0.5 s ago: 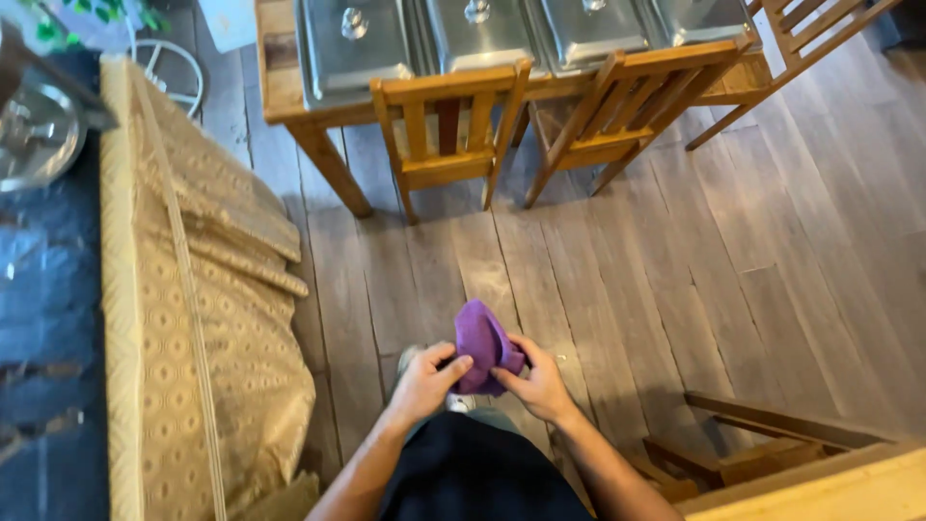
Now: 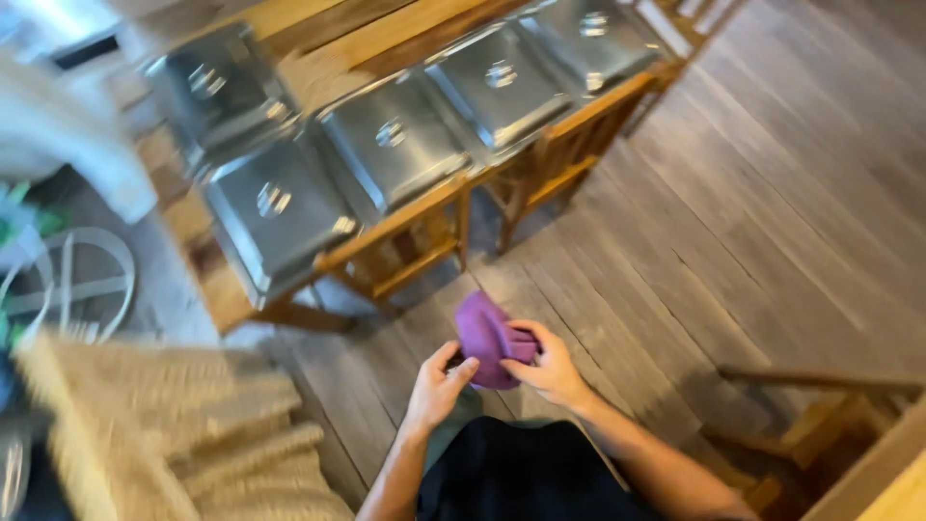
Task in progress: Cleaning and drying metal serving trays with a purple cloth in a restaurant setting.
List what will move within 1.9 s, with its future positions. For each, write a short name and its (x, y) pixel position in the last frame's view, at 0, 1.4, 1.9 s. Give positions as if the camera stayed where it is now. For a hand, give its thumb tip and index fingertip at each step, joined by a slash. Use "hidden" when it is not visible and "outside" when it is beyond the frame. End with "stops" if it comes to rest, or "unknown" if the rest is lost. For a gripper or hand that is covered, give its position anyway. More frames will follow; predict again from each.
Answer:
purple cloth: (491, 342) (531, 95) (549, 76)
left hand: (476, 362)/(476, 353) (517, 83)/(518, 83) (549, 58)/(555, 55)
right hand: (507, 359)/(512, 322) (562, 116)/(560, 104) (551, 108)/(551, 100)

